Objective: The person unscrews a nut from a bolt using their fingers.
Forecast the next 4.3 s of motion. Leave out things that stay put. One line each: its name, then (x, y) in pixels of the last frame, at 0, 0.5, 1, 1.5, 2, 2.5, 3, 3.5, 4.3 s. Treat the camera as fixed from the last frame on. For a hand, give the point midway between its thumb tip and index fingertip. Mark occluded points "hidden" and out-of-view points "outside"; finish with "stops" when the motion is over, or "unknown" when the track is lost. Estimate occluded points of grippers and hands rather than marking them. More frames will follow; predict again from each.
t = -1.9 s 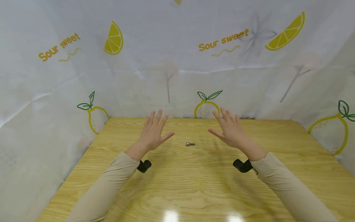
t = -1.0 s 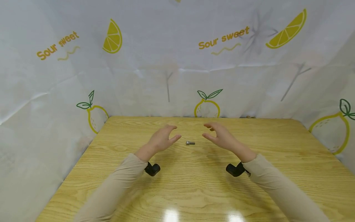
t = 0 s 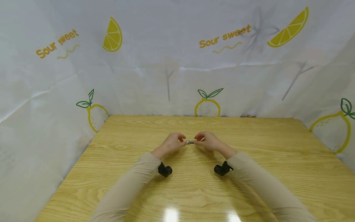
silver metal bolt: (191, 142) (191, 142) (191, 142) (190, 143) (190, 141) (190, 137) (192, 133) (192, 132) (193, 135)
silver hex nut: (189, 142) (189, 142) (189, 142) (188, 143) (188, 141) (189, 137) (189, 133) (190, 132) (191, 135)
left hand: (191, 141) (192, 142) (192, 143) (192, 144) (192, 142) (192, 137) (193, 134) (194, 133) (195, 136)
right hand: (199, 141) (198, 142) (198, 144) (198, 144) (198, 142) (198, 138) (200, 135) (201, 134) (202, 137)

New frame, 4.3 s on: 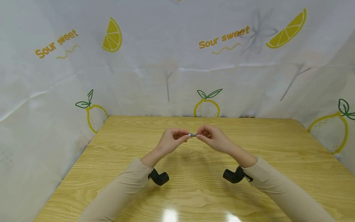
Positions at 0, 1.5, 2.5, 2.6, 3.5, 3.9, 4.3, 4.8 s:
silver metal bolt: (192, 135) (191, 141) stops
right hand: (202, 137) (195, 143) stops

